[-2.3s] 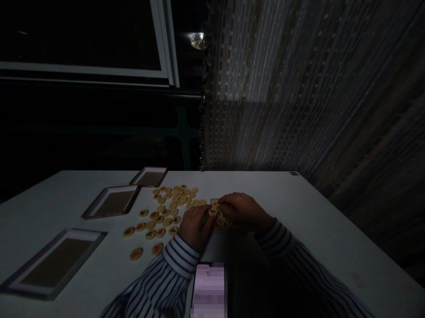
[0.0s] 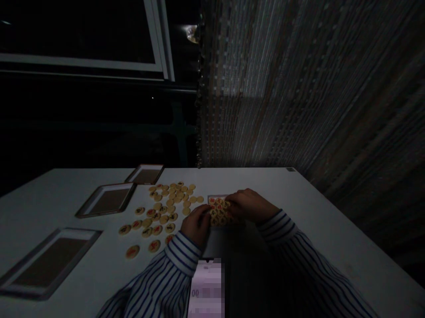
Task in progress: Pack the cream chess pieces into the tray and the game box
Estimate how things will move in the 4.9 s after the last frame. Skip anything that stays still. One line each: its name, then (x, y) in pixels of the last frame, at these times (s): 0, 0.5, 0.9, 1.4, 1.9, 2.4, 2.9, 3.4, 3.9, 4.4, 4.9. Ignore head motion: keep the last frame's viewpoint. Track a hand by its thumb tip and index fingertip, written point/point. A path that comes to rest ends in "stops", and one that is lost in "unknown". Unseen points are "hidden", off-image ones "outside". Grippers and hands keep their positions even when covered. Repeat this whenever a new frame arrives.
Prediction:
left hand: (208, 214)/(211, 207) (207, 216)/(213, 209) (207, 216)/(213, 209) (207, 217)/(213, 209) (208, 217)/(213, 210) (208, 217)/(213, 210) (208, 217)/(213, 211) (206, 215)/(211, 208) (195, 202)/(195, 197) (186, 196)/(185, 193) (155, 194)/(155, 194)
right hand: (231, 208)/(228, 205) (232, 212)/(233, 211) (233, 213)/(234, 213) (234, 213)/(233, 213) (234, 213)/(234, 214) (235, 213)/(233, 214) (234, 213)/(234, 215) (236, 202)/(235, 202) (235, 191)/(235, 193) (237, 188)/(236, 188) (234, 185)/(239, 189)

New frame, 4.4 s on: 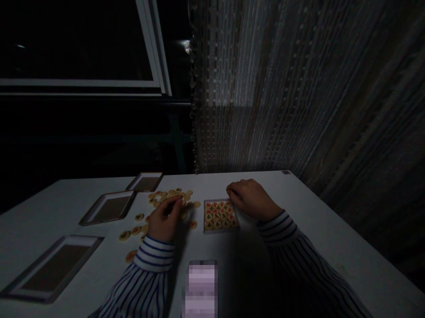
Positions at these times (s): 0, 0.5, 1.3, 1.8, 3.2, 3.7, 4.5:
left hand: (181, 200)/(181, 198) (152, 200)/(153, 200) (124, 209)/(127, 213) (131, 215)/(135, 214) (158, 239)/(160, 229) (157, 235)/(159, 227) (158, 238)/(159, 228)
right hand: (229, 192)/(229, 192) (226, 189)/(232, 192) (218, 199)/(219, 194) (188, 212)/(187, 205) (166, 238)/(164, 234) stops

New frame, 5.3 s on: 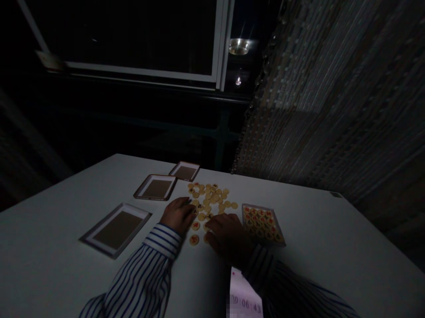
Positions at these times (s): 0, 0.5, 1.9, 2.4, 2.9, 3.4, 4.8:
round cream chess piece: hidden hidden (191, 199) (194, 203) (212, 213) (236, 215) (258, 214)
left hand: (194, 214)/(194, 207) (196, 214)/(196, 208) (192, 202)/(190, 195) (198, 205)/(195, 199) (216, 218)/(213, 212) (243, 221)/(237, 214) (257, 218)/(256, 215)
right hand: (209, 233)/(207, 229) (210, 233)/(208, 228) (211, 233)/(209, 229) (215, 225)/(213, 221) (241, 214)/(237, 210) (275, 205)/(267, 197) (267, 220)/(259, 213)

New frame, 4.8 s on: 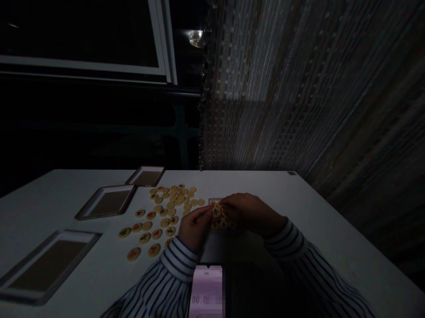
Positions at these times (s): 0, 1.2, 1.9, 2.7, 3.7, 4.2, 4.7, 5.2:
round cream chess piece: (216, 207) (223, 206) (236, 203) (239, 205) (237, 210) stops
left hand: (214, 212)/(215, 208) (210, 214)/(211, 210) (210, 221)/(213, 210) stops
right hand: (224, 211)/(219, 205) (225, 211)/(223, 204) (238, 207)/(235, 201) (242, 210)/(240, 203) (242, 217)/(242, 213) stops

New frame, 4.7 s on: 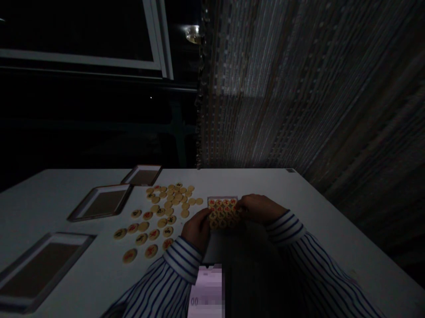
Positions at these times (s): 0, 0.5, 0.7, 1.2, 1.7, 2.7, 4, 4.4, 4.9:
left hand: (208, 220)/(213, 210) (207, 221)/(213, 211) (208, 219)/(213, 211) (208, 220)/(213, 211) (207, 221)/(213, 211) (208, 220)/(214, 211) (193, 205)/(192, 200) (185, 202)/(184, 197) (148, 197)/(148, 198)
right hand: (244, 214)/(240, 213) (244, 215)/(240, 214) (244, 216)/(240, 214) (243, 216)/(237, 211) (243, 216)/(238, 214) (238, 218)/(235, 215) (241, 194)/(237, 193) (241, 194)/(236, 193) (236, 194)/(232, 195)

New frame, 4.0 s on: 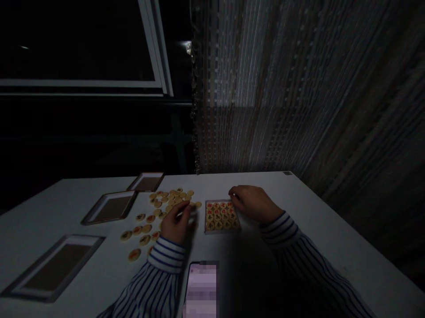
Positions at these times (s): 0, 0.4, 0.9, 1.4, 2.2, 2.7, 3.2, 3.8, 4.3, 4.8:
round cream chess piece: (172, 221) (172, 221) (172, 221) (172, 221) (172, 221) hidden hidden (166, 217) (162, 217) (172, 216)
left hand: (191, 207)/(190, 203) (182, 204)/(182, 200) (149, 200)/(149, 202) (126, 207)/(129, 208) (151, 219)/(159, 214) (154, 221)/(162, 216) (155, 221)/(163, 216) (159, 218)/(166, 214) (159, 217)/(164, 213) (168, 216)/(172, 212)
right hand: (234, 195)/(231, 195) (234, 195)/(230, 195) (228, 196)/(227, 197) (221, 198)/(219, 200) (175, 218)/(173, 217) (175, 222)/(173, 222) (175, 223)/(174, 223) (165, 220)/(163, 215) (162, 222)/(159, 215) (182, 218)/(178, 209)

